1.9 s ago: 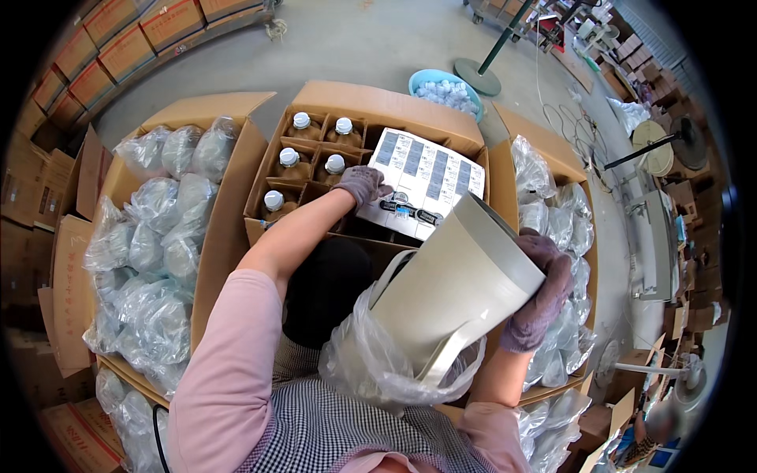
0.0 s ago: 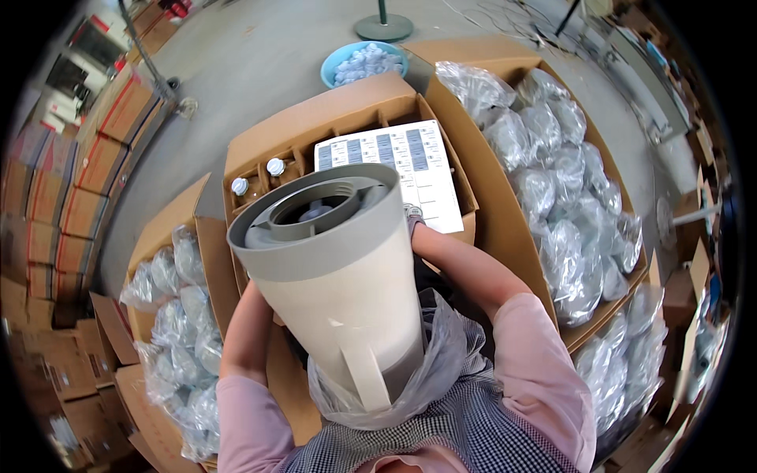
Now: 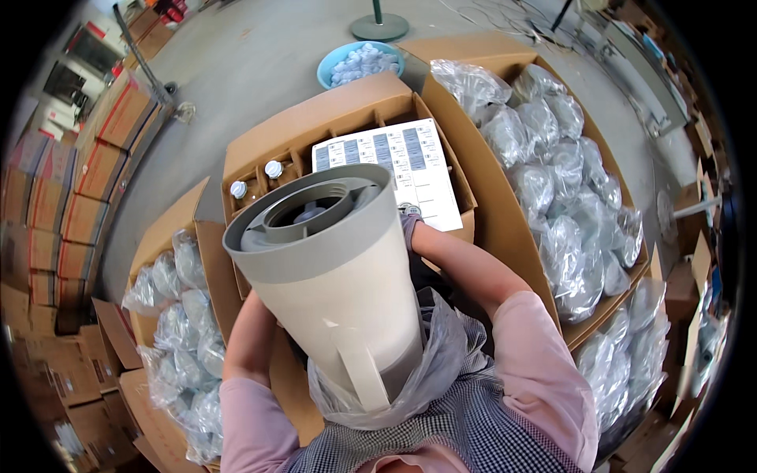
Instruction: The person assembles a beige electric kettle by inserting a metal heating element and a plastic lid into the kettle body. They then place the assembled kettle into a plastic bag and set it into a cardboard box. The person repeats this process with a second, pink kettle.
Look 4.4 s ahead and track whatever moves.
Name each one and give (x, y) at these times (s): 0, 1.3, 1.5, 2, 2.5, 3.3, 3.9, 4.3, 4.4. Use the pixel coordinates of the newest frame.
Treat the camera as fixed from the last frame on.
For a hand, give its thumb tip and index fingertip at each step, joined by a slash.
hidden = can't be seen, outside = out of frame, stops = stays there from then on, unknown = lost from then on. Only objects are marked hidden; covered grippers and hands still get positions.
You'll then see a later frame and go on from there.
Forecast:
beige kettle body: (350, 317) (350, 317) (350, 317) (350, 317) (350, 317) (350, 317) (359, 303) (356, 309) (356, 309)
round grey plastic lid: (310, 219) (310, 219) (310, 219) (310, 219) (310, 219) (310, 219) (311, 199) (325, 202) (326, 201)
clear plastic bag: (408, 384) (408, 384) (408, 384) (408, 384) (408, 384) (408, 384) (396, 360) stops
white barcode sticker: hidden hidden hidden hidden hidden hidden (318, 263) (335, 269) (332, 269)
white sheet of labels: (394, 173) (374, 185) (374, 185) (373, 186) (375, 185) (379, 182) (422, 230) stops
left hand: (267, 206)/(284, 199) (372, 197)/(371, 171) (372, 191)/(369, 173) (367, 188)/(375, 181) (368, 191)/(373, 180) (341, 174)/(338, 166) (278, 275)/(272, 266) (297, 272)/(294, 269) (294, 273)/(291, 269)
right hand: (359, 242)/(347, 232) (395, 190)/(393, 164) (394, 185)/(395, 167) (395, 186)/(396, 172) (397, 200)/(396, 169) (401, 204)/(396, 161) (338, 197)/(305, 184) (355, 207)/(310, 183) (352, 204)/(312, 178)

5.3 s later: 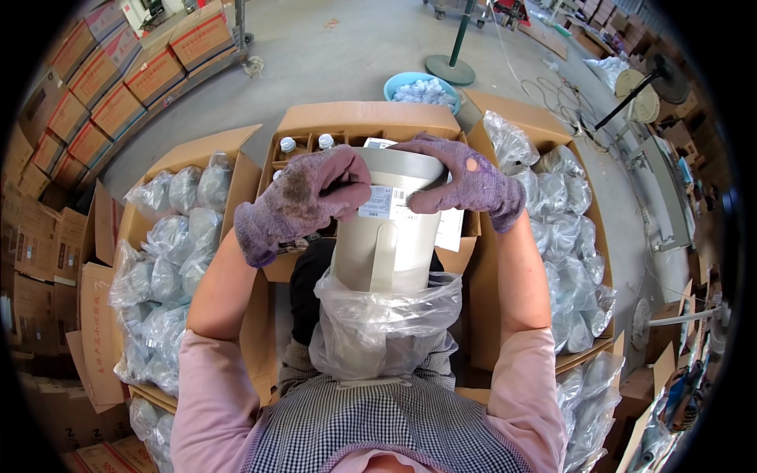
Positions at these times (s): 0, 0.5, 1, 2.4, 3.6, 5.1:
beige kettle body: (383, 254) (383, 256) (381, 263) (364, 244) stops
round grey plastic lid: (396, 166) (393, 167) (389, 178) (362, 156) (394, 121) (241, 173)
clear plastic bag: (383, 324) (383, 325) (371, 324) (351, 326) stops
white barcode sticker: (388, 202) (389, 207) (373, 217) hidden hidden hidden
left hand: (362, 195)/(360, 191) (340, 183)/(329, 159) (351, 204)/(355, 182) (248, 177)/(290, 121) (383, 159)/(375, 125) (245, 183)/(214, 176)
right hand: (417, 205)/(395, 154) (414, 218)/(396, 157) (401, 230)/(386, 163) (460, 130)/(442, 101) (407, 118)/(416, 98) (382, 189)/(380, 169)

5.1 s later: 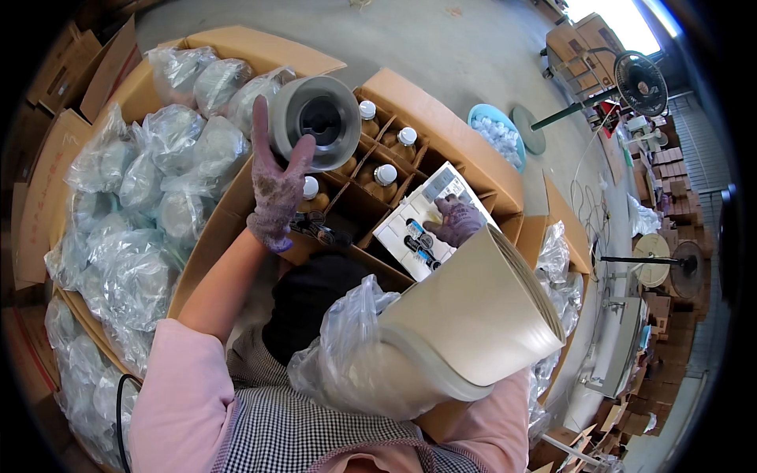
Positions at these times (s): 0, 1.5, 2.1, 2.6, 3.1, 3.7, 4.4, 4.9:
beige kettle body: (438, 331) (449, 335) (436, 358) (411, 355) (432, 352) (427, 341) (440, 402) (427, 410)
round grey plastic lid: (316, 123) (509, 221) (502, 246) (473, 249) (357, 163) (369, 173) stops
clear plastic bag: (349, 355) (369, 379) (363, 378) (352, 378) (370, 378) (372, 376) (355, 404) (359, 407)
shiny metallic kettle insert: hidden (508, 260) (481, 298) (444, 291) (482, 293) hidden hidden hidden
left hand: (315, 140)/(276, 101) (481, 252)/(480, 215) (458, 282)/(465, 243) (442, 273)/(444, 250) (343, 146)/(347, 137) (354, 159)/(351, 137) (429, 344)/(429, 334) (427, 356)/(423, 355)
right hand: (428, 220)/(436, 197) (525, 285)/(535, 230) (481, 323)/(475, 260) (447, 307)/(458, 274) (483, 345)/(497, 281) (469, 276)/(449, 250) (501, 378)/(511, 354) (475, 414)/(483, 396)

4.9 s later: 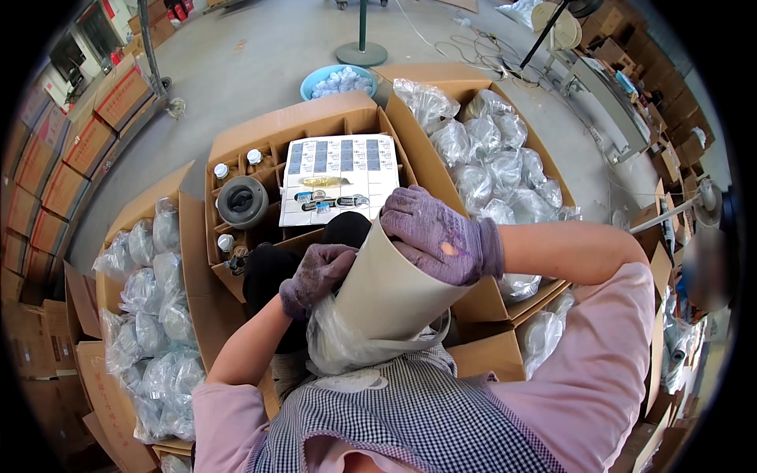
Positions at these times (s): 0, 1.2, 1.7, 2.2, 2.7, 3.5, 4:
beige kettle body: (388, 296) (376, 275) (324, 266) (311, 267) (303, 264) (303, 244) (307, 249)
round grey plastic lid: (241, 202) (241, 202) (241, 202) (241, 202) (241, 202) (241, 202) (235, 170)
clear plastic bag: (355, 341) (345, 334) (327, 324) (320, 308) (309, 302) (308, 291) (318, 303)
shiny metallic kettle insert: hidden (399, 216) (375, 217) (344, 219) (307, 221) (289, 193) (294, 184)
left hand: (355, 258)/(366, 262) (341, 234)/(348, 242) (317, 200)/(312, 158) (298, 210)/(296, 192) (291, 234)/(292, 211) (225, 203)/(216, 213) (221, 190)/(207, 178)
right hand: (397, 259)/(389, 239) (384, 206)/(372, 185) (322, 228)/(306, 170) (298, 229)/(303, 203) (301, 247)/(292, 209) (294, 225)/(299, 185) (318, 188)/(300, 160)

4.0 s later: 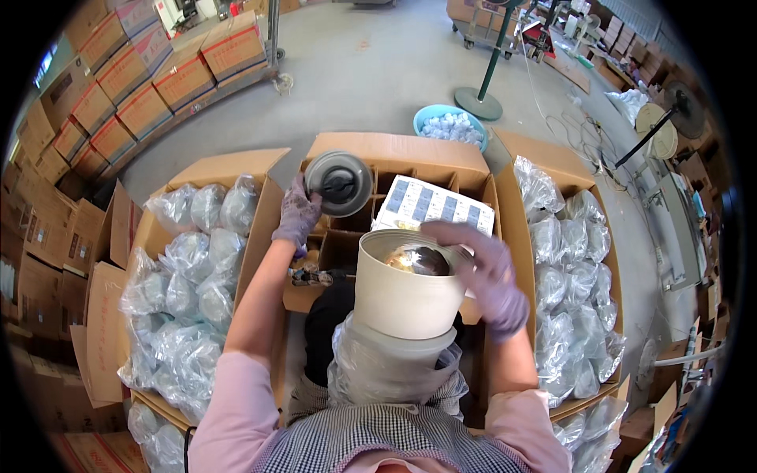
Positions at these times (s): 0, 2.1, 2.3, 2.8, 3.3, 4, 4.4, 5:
beige kettle body: (402, 317) (402, 317) (402, 317) (402, 317) (402, 317) (406, 318) (394, 322) (391, 347)
round grey plastic lid: (338, 183) (389, 158) (416, 207) (425, 244) (422, 240) (432, 238) (413, 244) (434, 313)
clear plastic bag: (394, 372) (394, 372) (394, 372) (394, 372) (394, 372) (397, 377) (386, 378) (384, 405)
left hand: (314, 194)/(304, 175) (355, 182)/(359, 151) (373, 205)/(385, 179) (404, 259)/(414, 224) (355, 190)/(383, 176) (361, 194)/(391, 186) (348, 222)/(381, 234) (405, 254)/(430, 243)
right hand: (443, 268)/(435, 229) (471, 165)/(442, 181) (490, 170)/(456, 177) (454, 217)/(420, 208) (504, 223)/(462, 204) (501, 226)/(458, 186) (438, 251)/(419, 231) (456, 333)/(416, 296)

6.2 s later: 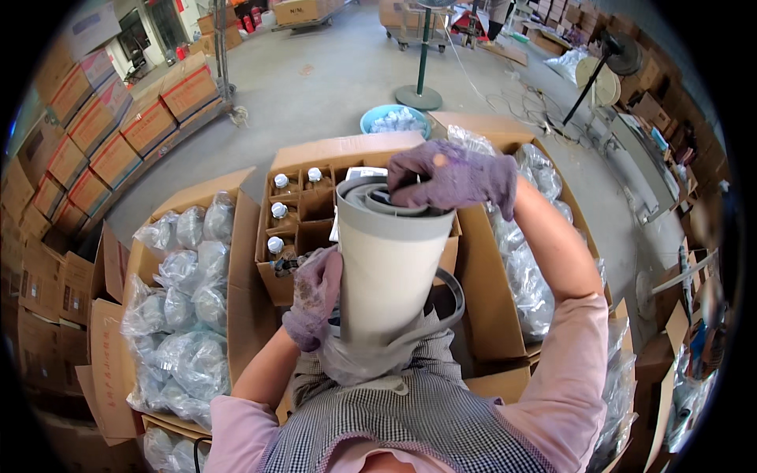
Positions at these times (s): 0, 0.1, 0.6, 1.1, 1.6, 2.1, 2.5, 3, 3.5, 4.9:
beige kettle body: (384, 284) (391, 283) (376, 277) (358, 285) (399, 279) (450, 159) (505, 132) (492, 162) stops
round grey plastic lid: (394, 203) (402, 206) (381, 192) (395, 196) (412, 202) hidden hidden hidden hidden hidden
clear plastic bag: (373, 352) (375, 351) (368, 341) (353, 274) (395, 238) (458, 155) (489, 121) (480, 158) (490, 154) (490, 154)
white barcode sticker: hidden (349, 240) (343, 222) hidden hidden hidden hidden hidden hidden hidden
second kettle with logo, partly bagged: hidden hidden hidden hidden hidden hidden (532, 167) (532, 167) (522, 171) (338, 271)
left hand: (345, 264)/(342, 243) (355, 275)/(347, 244) (348, 269)/(340, 240) (294, 152)/(302, 136) (336, 309)/(327, 283) (407, 132)/(402, 125) (499, 133)/(504, 131) (476, 190)/(478, 189) (484, 173)/(492, 169) (322, 226)/(342, 217)
right hand: (404, 201)/(400, 191) (396, 197)/(397, 189) (378, 190)/(377, 181) (352, 201)/(348, 177) (439, 160)/(433, 170) (523, 155)/(530, 154) (540, 188)/(540, 186) (497, 191)/(500, 188) (522, 192)/(527, 190) (417, 233)/(405, 226)

